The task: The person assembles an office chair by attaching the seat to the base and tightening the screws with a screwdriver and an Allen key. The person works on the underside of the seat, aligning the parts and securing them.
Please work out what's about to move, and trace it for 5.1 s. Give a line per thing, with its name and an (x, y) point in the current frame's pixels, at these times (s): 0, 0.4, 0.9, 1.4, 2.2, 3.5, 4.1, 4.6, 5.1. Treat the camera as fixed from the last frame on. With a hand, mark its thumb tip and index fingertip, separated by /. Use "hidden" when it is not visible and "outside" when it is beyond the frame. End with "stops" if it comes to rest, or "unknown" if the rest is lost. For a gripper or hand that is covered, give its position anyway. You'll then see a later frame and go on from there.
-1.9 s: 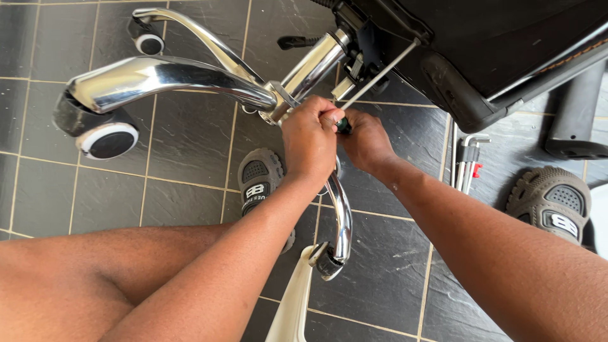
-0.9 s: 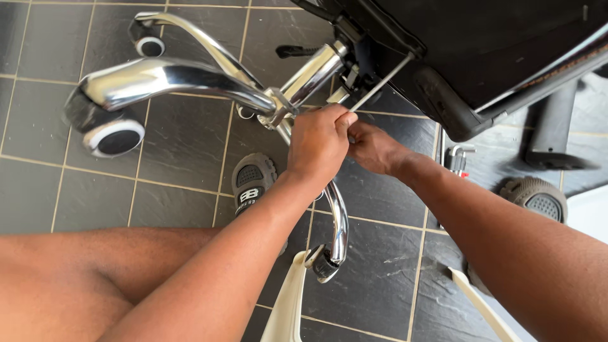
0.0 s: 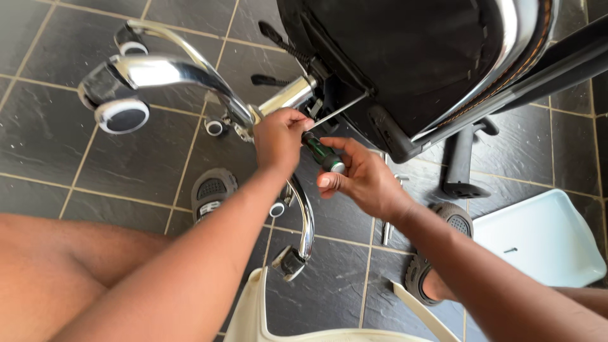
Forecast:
long silver Allen key: (337, 111) (338, 108) (364, 111) (349, 122) (349, 120) (349, 123) (344, 120) (342, 118) (338, 105)
green and black screwdriver: (324, 155) (322, 152) (297, 118) (290, 129) (290, 126) hidden (329, 174) (329, 167) (301, 141)
left hand: (305, 123)/(303, 120) (312, 153)/(310, 124) (315, 131)/(312, 139) (309, 130)/(313, 140) (305, 135)/(273, 104) (314, 158)/(306, 157) (329, 149)/(326, 132) (314, 152)/(320, 122) (312, 123)/(302, 116)
right hand: (316, 181)/(319, 143) (307, 170)/(325, 136) (299, 124)/(329, 118) (333, 119)/(324, 120) (330, 124)/(326, 130) (328, 134)/(314, 141) (331, 148)/(326, 184) (322, 163)/(327, 172) (303, 138)/(302, 133)

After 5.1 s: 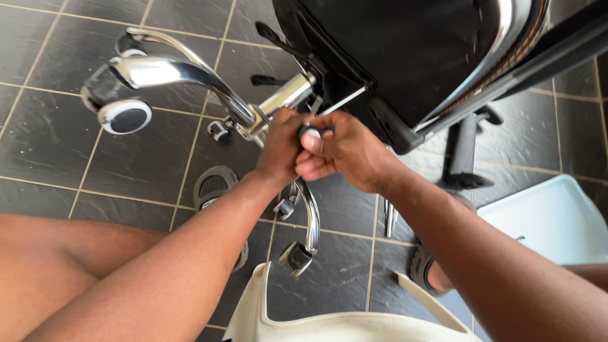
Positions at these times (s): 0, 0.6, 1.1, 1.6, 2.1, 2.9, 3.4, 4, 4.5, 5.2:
long silver Allen key: (344, 102) (365, 110) (361, 112) (359, 114) (363, 113) (353, 122) (364, 125) (359, 122) (358, 120) (351, 120)
green and black screwdriver: (309, 136) (302, 112) (294, 115) (297, 121) (306, 134) (315, 151) (324, 154) (345, 180) (361, 189) (304, 111)
left hand: (318, 119)/(308, 112) (319, 112)/(326, 125) (317, 99)/(311, 128) (296, 145)/(282, 95) (323, 160)/(283, 113) (325, 157)/(314, 160) (343, 163)/(316, 155) (333, 149)/(333, 150) (351, 199)/(337, 139) (325, 123)/(327, 136)
right hand: (311, 132)/(309, 129) (313, 102)/(355, 121) (313, 131)/(337, 125) (310, 135)/(332, 128) (323, 127)/(326, 131) (334, 136)/(322, 128) (350, 136)/(314, 146) (338, 143)/(343, 185) (349, 153)/(350, 190) (324, 125)/(346, 130)

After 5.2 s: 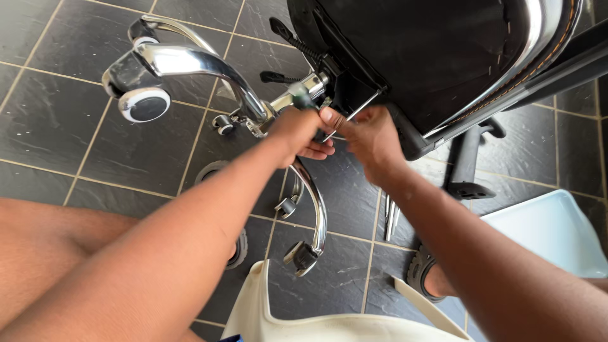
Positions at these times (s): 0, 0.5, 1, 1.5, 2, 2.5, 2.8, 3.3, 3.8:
long silver Allen key: (354, 114) (367, 118) (359, 111) (370, 114) (370, 106) (368, 107) (367, 108) (354, 115) (343, 115)
green and black screwdriver: (306, 103) (305, 113) (298, 112) (313, 125) (316, 122) (319, 131) (313, 120) (309, 129) (293, 118)
left hand: (327, 116)/(328, 130) (325, 113)/(320, 124) (305, 138)/(278, 91) (318, 146)/(294, 112) (303, 141)/(299, 139) (298, 128)/(299, 133) (296, 138)/(296, 131) (320, 153)/(309, 117) (327, 147)/(309, 125)
right hand: (327, 118)/(349, 125) (335, 119)/(336, 128) (315, 130)/(331, 127) (319, 130)/(335, 134) (321, 127)/(330, 131) (322, 128)/(340, 124) (317, 130)/(339, 133) (415, 77)/(442, 103) (453, 49)/outside

